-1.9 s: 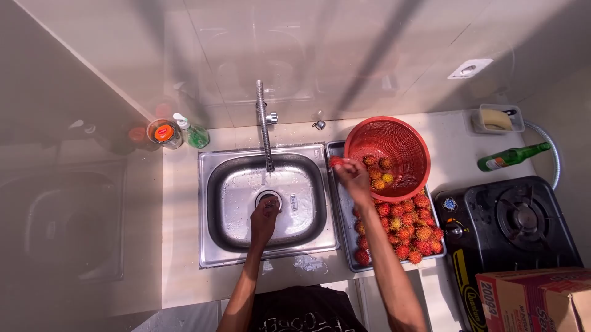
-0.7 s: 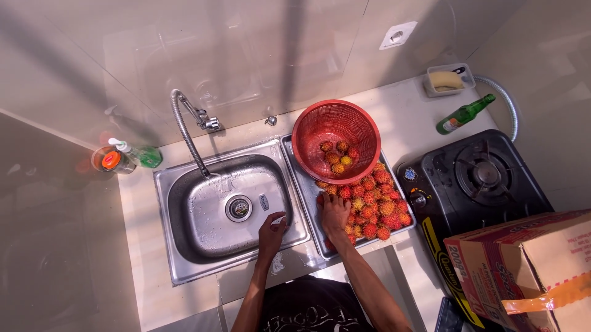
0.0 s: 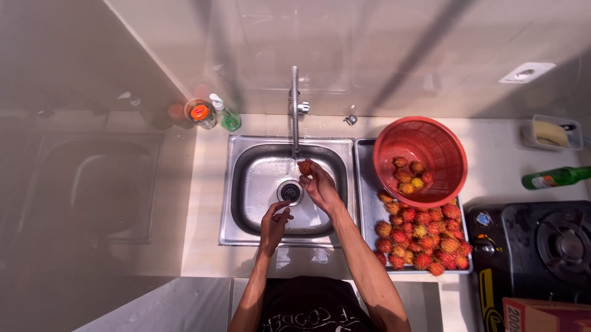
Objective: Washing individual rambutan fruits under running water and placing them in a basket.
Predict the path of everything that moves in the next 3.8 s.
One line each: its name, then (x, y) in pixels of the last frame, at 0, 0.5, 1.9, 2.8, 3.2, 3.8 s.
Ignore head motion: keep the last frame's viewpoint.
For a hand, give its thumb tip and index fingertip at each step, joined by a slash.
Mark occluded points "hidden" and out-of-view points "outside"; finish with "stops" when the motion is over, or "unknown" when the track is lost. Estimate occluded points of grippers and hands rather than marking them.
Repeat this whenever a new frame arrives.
orange-red rambutan: (306, 167) (289, 160) (289, 158) (288, 159) (287, 160) (283, 157)
left hand: (288, 209)/(289, 201) (273, 207)/(273, 199) (278, 205)/(277, 197) stops
right hand: (311, 166)/(306, 159) (299, 152)/(287, 154) (291, 153)/(288, 156) (292, 148)/(289, 157) (279, 154)/(283, 158) (280, 154)/(279, 147)

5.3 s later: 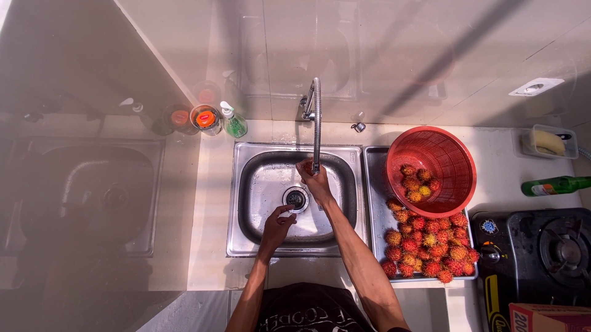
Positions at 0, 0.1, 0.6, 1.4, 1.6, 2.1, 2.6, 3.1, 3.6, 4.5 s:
left hand: (295, 216)/(292, 206) (294, 216)/(293, 206) (295, 216)/(293, 206) (293, 216)/(291, 206) (293, 215)/(292, 206) (294, 215)/(292, 206) (295, 208)/(292, 197) (306, 174)/(301, 158) (300, 155)/(311, 162) (312, 173)/(312, 158)
right hand: (297, 166)/(301, 165) (301, 162)/(301, 163) (297, 166)/(301, 167) (308, 157)/(301, 163) (304, 160)/(303, 163) (313, 157)/(305, 162) (316, 159)/(312, 173) (307, 166)/(307, 156) (310, 169)/(309, 174) (308, 169)/(306, 172)

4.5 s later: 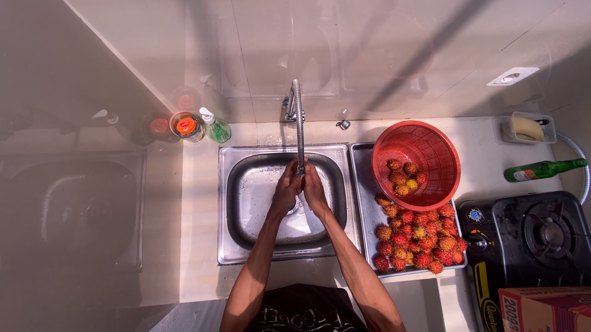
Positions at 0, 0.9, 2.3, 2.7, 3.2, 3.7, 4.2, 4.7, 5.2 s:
left hand: (298, 176)/(297, 160) (295, 179)/(295, 165) (298, 178)/(296, 160) (296, 179)/(295, 163) (294, 177)/(290, 165) (291, 173)/(292, 169) (292, 168)/(297, 167) (289, 164)/(300, 167) (304, 178)/(297, 161)

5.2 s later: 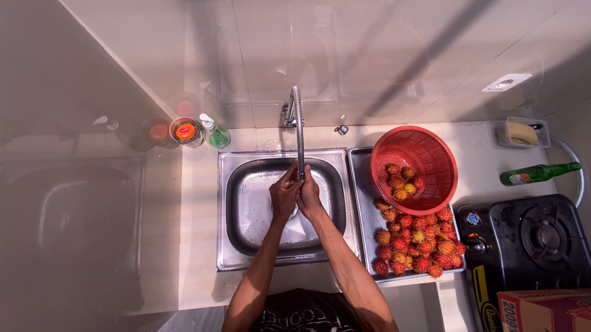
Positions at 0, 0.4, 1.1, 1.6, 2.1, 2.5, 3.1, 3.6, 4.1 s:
orange-red rambutan: (297, 176) (298, 183) (294, 177) (295, 177) (296, 179) (296, 188) (299, 188) (297, 184) (296, 175)
left hand: (304, 181)/(298, 165) (294, 178)/(295, 173) (291, 185)/(287, 177) (293, 184)/(289, 174) (297, 182)/(292, 168) (294, 168)/(300, 158) (299, 171)/(302, 165) (298, 171)/(300, 167) (296, 168)/(296, 164)
right hand: (296, 166)/(292, 174) (305, 167)/(297, 182) (300, 165)/(292, 173) (298, 166)/(292, 172) (303, 168)/(295, 176) (301, 175)/(296, 180) (304, 174)/(294, 191) (293, 192)/(300, 202) (305, 178)/(308, 161)

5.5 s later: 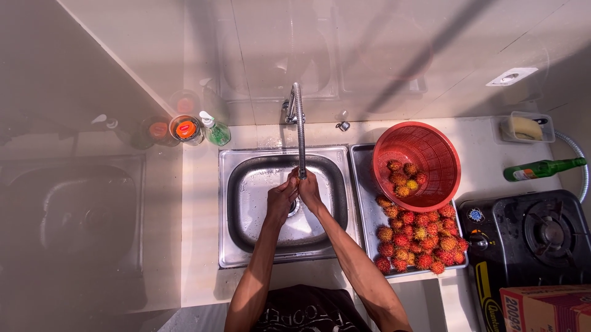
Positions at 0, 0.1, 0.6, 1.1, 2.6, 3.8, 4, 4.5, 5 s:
left hand: (291, 177)/(291, 174) (291, 178)/(289, 174) (295, 184)/(282, 173) (294, 178)/(291, 168) (287, 184)/(285, 165) (292, 177)/(296, 164) (289, 170)/(295, 166) (301, 179)/(298, 157) (289, 165)/(293, 153)
right hand: (296, 171)/(288, 176) (299, 170)/(287, 174) (292, 163)/(291, 179) (300, 172)/(298, 173) (293, 170)/(287, 172) (298, 171)/(295, 185) (295, 174)/(294, 189) (306, 173)/(299, 181) (291, 181)/(299, 183)

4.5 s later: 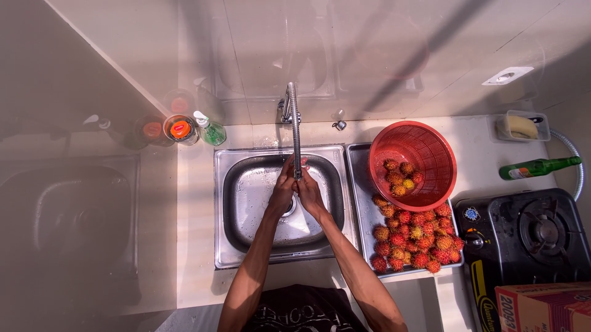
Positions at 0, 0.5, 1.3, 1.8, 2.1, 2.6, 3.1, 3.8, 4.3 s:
orange-red rambutan: (293, 172) (290, 173) (325, 181) (396, 168) (391, 174) (383, 183) stops
orange rambutan: (381, 232) (381, 232) (381, 232) (381, 232) (381, 232) (380, 229) (344, 204) (287, 168) (287, 174)
left hand: (296, 180)/(293, 157) (284, 165)/(288, 153) (298, 202)/(296, 195) (320, 220)/(317, 211) (338, 228)/(335, 219) (341, 228)/(338, 219) (316, 221)/(315, 212) (275, 209)/(274, 201) (290, 178)/(285, 160)
right hand: (301, 174)/(294, 181) (286, 181)/(294, 184) (323, 187)/(325, 173) (389, 175)/(397, 166) (407, 198)/(406, 189) (373, 236)/(374, 229) (352, 197)/(342, 195) (296, 160)/(288, 162) (292, 172)/(289, 173)

